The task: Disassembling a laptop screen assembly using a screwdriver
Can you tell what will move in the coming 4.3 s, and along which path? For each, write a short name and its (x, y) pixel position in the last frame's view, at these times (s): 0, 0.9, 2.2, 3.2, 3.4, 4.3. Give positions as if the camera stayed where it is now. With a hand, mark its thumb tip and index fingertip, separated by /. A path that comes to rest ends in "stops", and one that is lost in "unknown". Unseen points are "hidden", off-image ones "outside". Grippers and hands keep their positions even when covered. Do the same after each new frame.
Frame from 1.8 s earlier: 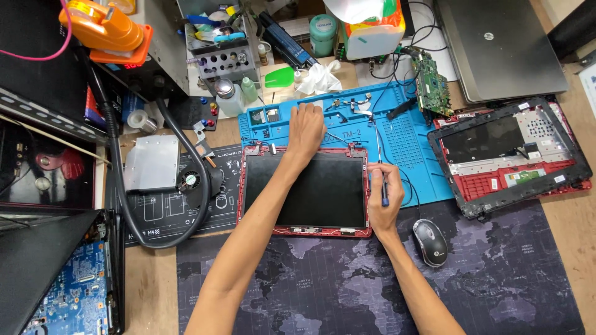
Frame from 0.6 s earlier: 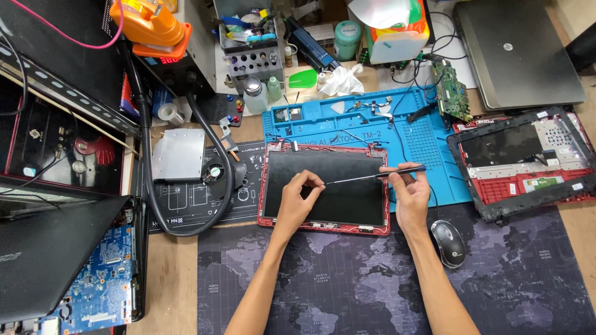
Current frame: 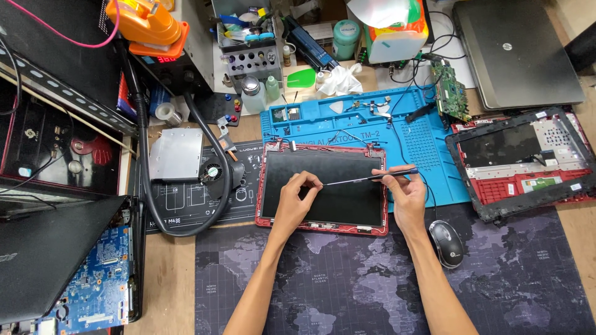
dark blue precision screwdriver: (375, 177) (373, 177) (365, 157) (250, 141) (249, 141) (242, 143)
left hand: (321, 188)/(320, 188) (320, 188)/(321, 186) (271, 180)/(269, 168) (269, 180)/(265, 165) stops
right hand: (384, 176)/(391, 171) (383, 176)/(389, 170) (381, 151)/(414, 137) (255, 140)/(253, 122) (252, 141)/(250, 123) (242, 138)/(238, 126)

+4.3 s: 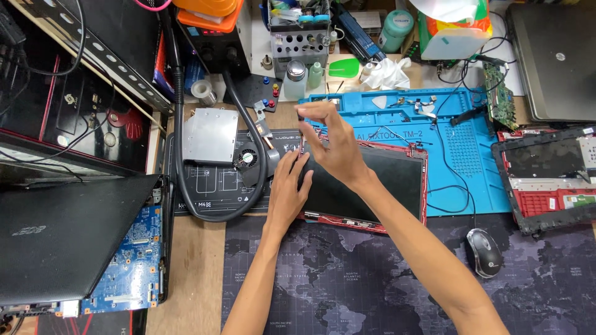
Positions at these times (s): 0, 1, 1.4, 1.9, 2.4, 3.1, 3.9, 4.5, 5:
red-framed laptop screen assembly: (361, 183) (361, 183) (361, 183) (361, 183) (361, 183) (365, 190) (350, 193) stops
dark blue precision screwdriver: (302, 130) (303, 130) (301, 128) (305, 129) (426, 166) (446, 191) (458, 167) (451, 184) (448, 183)
left hand: (311, 172)/(308, 155) (311, 171)/(309, 154) (311, 172)/(309, 154) (311, 171)/(308, 155) (312, 173)/(312, 158) (310, 192)/(314, 182) (306, 221)/(309, 212) (383, 128)/(383, 123) (379, 112)/(384, 108)
right hand: (300, 125)/(301, 112) (297, 128)/(302, 113) (296, 130)/(297, 115) (302, 132)/(304, 111) (424, 152)/(418, 168) (444, 168)/(434, 184) (469, 150)/(457, 159) (448, 180)/(446, 178) (447, 181)/(442, 180)

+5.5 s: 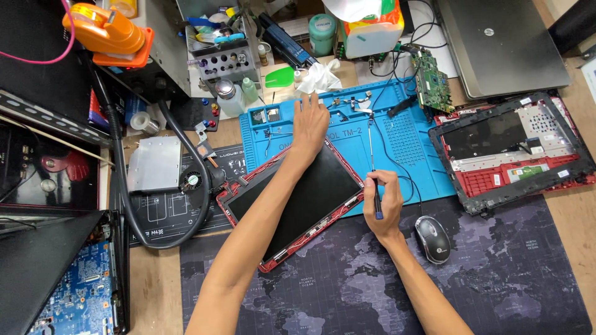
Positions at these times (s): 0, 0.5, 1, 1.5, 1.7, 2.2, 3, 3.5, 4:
dark blue precision screwdriver: (375, 180) (375, 181) (376, 183) (377, 173) (362, 176) (341, 185) stops
left hand: (314, 117)/(318, 113) (313, 119)/(318, 117) (322, 121)/(322, 116) (289, 184)/(290, 180) (282, 191)/(280, 191) (286, 194)/(282, 195) (288, 195)/(286, 198) (289, 197)/(290, 196) (294, 203)/(296, 191)
right hand: (371, 178)/(370, 178) (374, 178)/(369, 179) (374, 179)/(371, 179) (373, 175)/(373, 170) (375, 179)/(360, 170) (355, 182)/(359, 176) stops

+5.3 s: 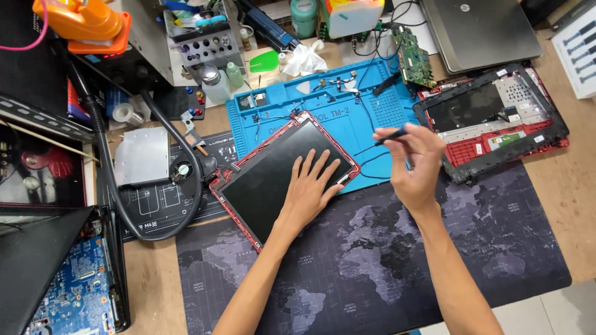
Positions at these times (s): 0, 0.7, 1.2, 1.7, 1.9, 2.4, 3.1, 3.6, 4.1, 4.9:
dark blue precision screwdriver: (380, 142) (372, 145) (367, 145) (369, 142) (369, 146) (370, 146) (370, 146) (368, 147) (372, 141) (349, 160)
left hand: (343, 187)/(338, 162) (343, 187)/(339, 162) (342, 186)/(339, 160) (341, 185)/(338, 161) (341, 186)/(338, 161) (342, 186)/(339, 160) (341, 186)/(339, 161) (332, 186)/(336, 164) (293, 206)/(292, 184) (236, 213)/(232, 198)
right hand: (390, 140)/(408, 124) (371, 145)/(386, 132) (374, 138)/(383, 130) (380, 136)/(386, 133) (373, 139)/(389, 134) (377, 139)/(386, 134) (380, 139)/(389, 135) (374, 141)/(392, 131) (369, 140)/(364, 137) (340, 147)/(346, 168)

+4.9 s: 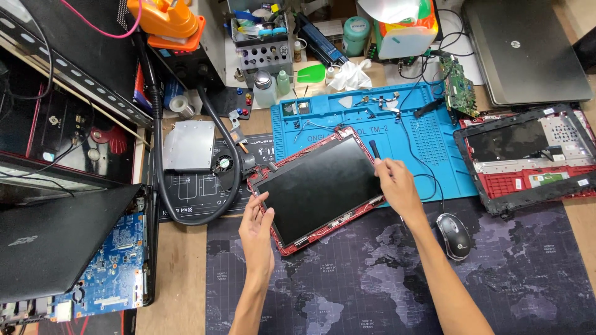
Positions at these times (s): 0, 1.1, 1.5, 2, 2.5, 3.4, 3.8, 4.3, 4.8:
dark blue precision screwdriver: (385, 175) (403, 193) (402, 164) (401, 156) (401, 156) (401, 154) (401, 154) (402, 154) (408, 154)
left hand: (271, 209)/(268, 195) (278, 190)/(279, 173) (274, 196)/(277, 179) (281, 197)/(286, 184) (342, 139)/(343, 134) (348, 120)/(351, 120) (351, 118)/(357, 115) (352, 119)/(357, 114) (330, 149)/(330, 154)
right hand: (377, 161)/(380, 182) (393, 183)/(394, 200) (399, 159)/(391, 161) (398, 155)/(399, 148) (396, 156)/(398, 151) (397, 156)/(399, 151) (398, 157)/(399, 151) (399, 157)/(400, 152) (407, 153)/(401, 152)

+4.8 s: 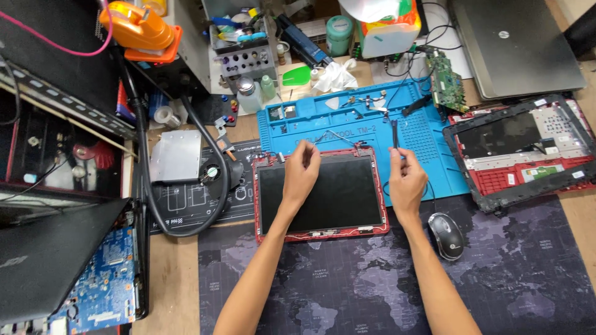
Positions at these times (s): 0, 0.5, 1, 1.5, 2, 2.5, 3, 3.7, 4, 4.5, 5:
dark blue precision screwdriver: (397, 154) (371, 169) (353, 174) (353, 175) (354, 176) (356, 175) (356, 174) (360, 176) (408, 153) (395, 134) (396, 142)
left hand: (316, 154)/(317, 158) (295, 181)/(297, 190) (298, 183)/(301, 188) (300, 185)/(300, 183) (301, 185)/(300, 182) (300, 185)/(301, 183) (301, 185)/(302, 182) (298, 181)/(301, 175) (306, 187)/(306, 187) (336, 205)/(337, 182) (336, 205)/(338, 182)
right hand: (395, 153)/(391, 152) (380, 168)/(382, 161) (366, 173)/(364, 168) (368, 174)/(366, 170) (369, 174)/(368, 170) (369, 174)/(368, 170) (369, 174)/(366, 169) (377, 173)/(372, 169) (426, 153)/(443, 142) (393, 136)/(411, 118) (390, 144)/(411, 130)

